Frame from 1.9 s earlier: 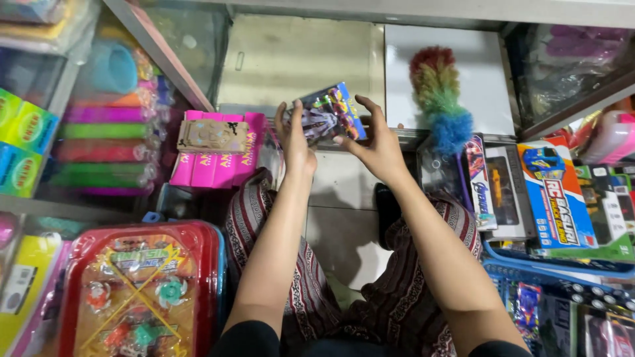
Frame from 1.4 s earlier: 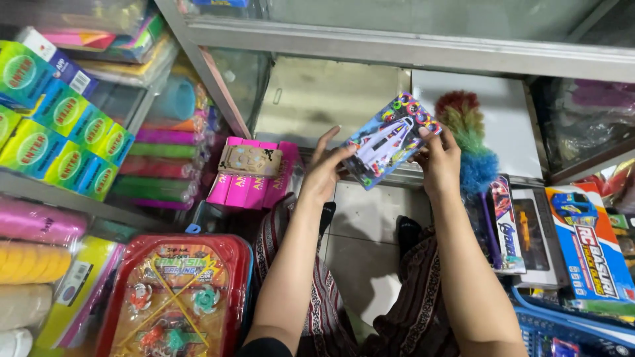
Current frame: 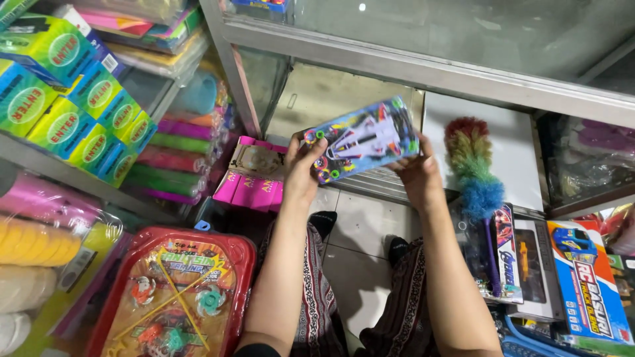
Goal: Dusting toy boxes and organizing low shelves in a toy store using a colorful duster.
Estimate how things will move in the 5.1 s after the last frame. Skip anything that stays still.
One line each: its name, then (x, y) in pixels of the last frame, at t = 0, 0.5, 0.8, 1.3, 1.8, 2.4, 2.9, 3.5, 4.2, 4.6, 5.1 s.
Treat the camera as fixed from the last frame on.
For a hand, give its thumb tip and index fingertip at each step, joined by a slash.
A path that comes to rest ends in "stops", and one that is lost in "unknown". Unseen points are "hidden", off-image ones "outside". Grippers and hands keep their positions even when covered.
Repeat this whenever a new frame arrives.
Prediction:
white toy race car in blister pack: (361, 140) (343, 120) (327, 12) outside outside hidden hidden hidden hidden hidden hidden
left hand: (322, 142)/(315, 132) (307, 163)/(299, 149) (262, 163)/(273, 157) (278, 154)/(279, 153) (282, 155)/(283, 152) (284, 152)/(286, 151) (284, 152)/(287, 150) (291, 151)/(291, 150) (319, 156)/(318, 155) (400, 192)/(399, 182) outside
right hand: (429, 161)/(408, 130) (348, 169)/(363, 138) (347, 76)/(359, 47) outside outside outside outside outside (328, 150)/(325, 104) (451, 267)/(455, 254) outside

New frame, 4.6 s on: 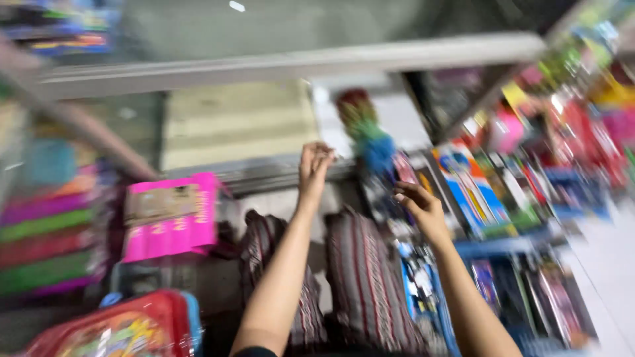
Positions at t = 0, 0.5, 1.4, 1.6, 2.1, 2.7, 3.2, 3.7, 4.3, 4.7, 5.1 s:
rainbow feather duster: (371, 141) (371, 141) (371, 141) (371, 141) (371, 141) (371, 141) (391, 132) (371, 118) (320, 117) (317, 123) (324, 132)
blue toy race car in blister pack: (484, 282) (484, 282) (502, 286) (508, 283) (540, 281) (435, 167) (326, 143) (302, 136) (284, 146) (278, 149) (248, 158)
left hand: (331, 155)/(326, 147) (507, 235)/(508, 225) (500, 258)/(499, 243) (504, 261)/(502, 245) (508, 260)/(504, 245) (437, 167)/(412, 130) (313, 153)/(281, 141) (296, 147)/(271, 141) (299, 159)/(268, 147) (292, 160)/(272, 151) (261, 156)/(238, 154)
right hand: (399, 198)/(397, 186) (477, 281)/(475, 275) (502, 306)/(496, 306) (512, 305)/(503, 304) (550, 310)/(544, 309) (490, 191)/(475, 181) (401, 171)/(420, 154) (398, 148)/(400, 154) (352, 149)/(360, 148) (349, 144)/(365, 148) (360, 143)/(379, 148)

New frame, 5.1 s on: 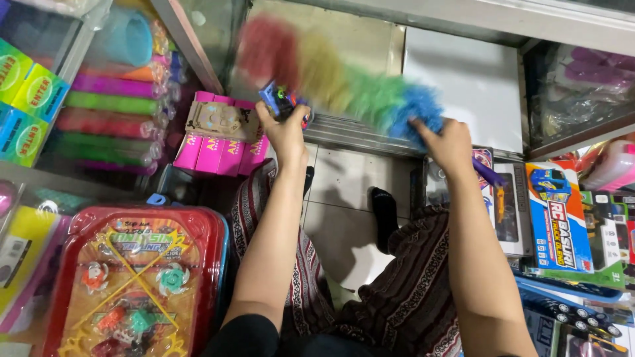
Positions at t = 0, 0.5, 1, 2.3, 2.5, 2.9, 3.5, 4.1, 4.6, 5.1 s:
rainbow feather duster: (375, 97) (397, 84) (401, 88) (401, 82) (386, 104) (397, 92) (390, 103) (400, 79) (390, 93) (389, 92)
blue toy race car in blister pack: (285, 101) (291, 81) (293, 78) (294, 80) (285, 104) (285, 90) (256, 74) (276, 74) (273, 67) (290, 92)
left hand: (297, 103)/(275, 94) (303, 105)/(275, 94) (299, 102)/(270, 89) (295, 97)/(274, 93) (291, 99)/(258, 91) (287, 96)/(249, 88) (268, 98)/(223, 84) (277, 96)/(234, 80) (265, 89)/(250, 88) (267, 90)/(277, 91)
right hand: (410, 122)/(430, 134) (422, 119)/(447, 139) (433, 122)/(453, 135) (424, 115)/(447, 133) (422, 126)/(440, 137) (430, 120)/(450, 140) (425, 129)/(456, 146) (423, 118)/(444, 133) (424, 125)/(443, 145) (420, 125)/(435, 143)

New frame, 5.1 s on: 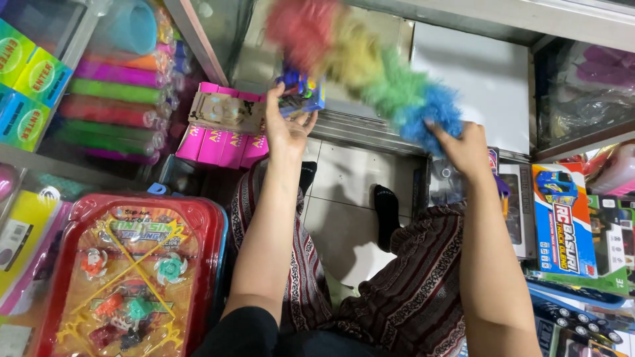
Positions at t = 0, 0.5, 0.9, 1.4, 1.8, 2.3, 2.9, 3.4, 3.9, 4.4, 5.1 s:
rainbow feather duster: (399, 91) (404, 105) (396, 104) (412, 90) (404, 116) (411, 106) (414, 99) (468, 111) (480, 126) stops
blue toy race car in blister pack: (300, 89) (299, 95) (287, 89) (292, 79) (290, 97) (284, 86) (343, 96) (369, 89) (367, 126) (358, 123) outside
left hand: (277, 87)/(286, 89) (283, 89)/(278, 88) (272, 86)/(279, 89) (272, 84)/(286, 87) (271, 88)/(287, 83) (277, 88)/(284, 90) (326, 104)/(316, 76) (352, 119)/(337, 77) (346, 120)/(321, 88) (313, 108)/(305, 90) (287, 111)/(295, 100)
right hand: (429, 125)/(444, 143) (438, 130)/(453, 148) (427, 133)/(442, 146) (438, 131)/(444, 137) (440, 140)/(443, 138) (444, 129)/(459, 143) (439, 123)/(450, 139) (459, 152)/(480, 147) (439, 108)/(448, 95) (402, 130)/(397, 118) outside

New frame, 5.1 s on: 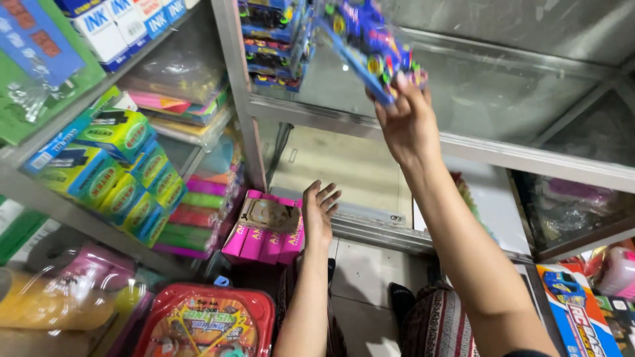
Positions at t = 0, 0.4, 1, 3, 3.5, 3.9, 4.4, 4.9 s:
blue toy race car in blister pack: (371, 42) outside outside hidden hidden hidden hidden hidden
right hand: (401, 82)/(405, 73) outside outside unknown

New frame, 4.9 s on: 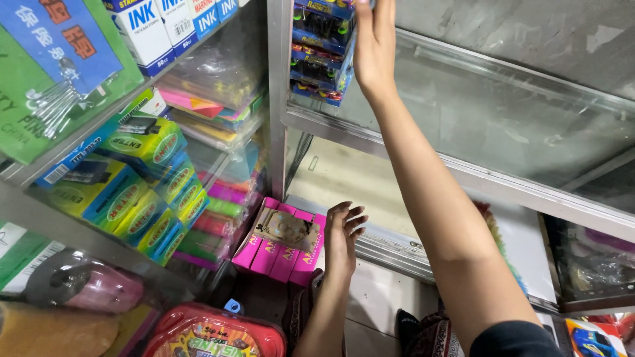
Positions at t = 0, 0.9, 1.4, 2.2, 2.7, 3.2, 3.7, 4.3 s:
left hand: (345, 210)/(349, 203) (345, 210)/(350, 204) (347, 206)/(351, 201) (397, 211)/(397, 207) (408, 211)/(413, 208) (426, 213)/(430, 211) (438, 224)/(443, 221) (456, 235)/(461, 233)
right hand: (360, 3)/outside (337, 27)/outside (411, 119)/(427, 84) (449, 219)/(451, 216) (431, 198)/(431, 197) (462, 191)/(453, 193) (471, 201)/(470, 202) (490, 214)/(485, 212)

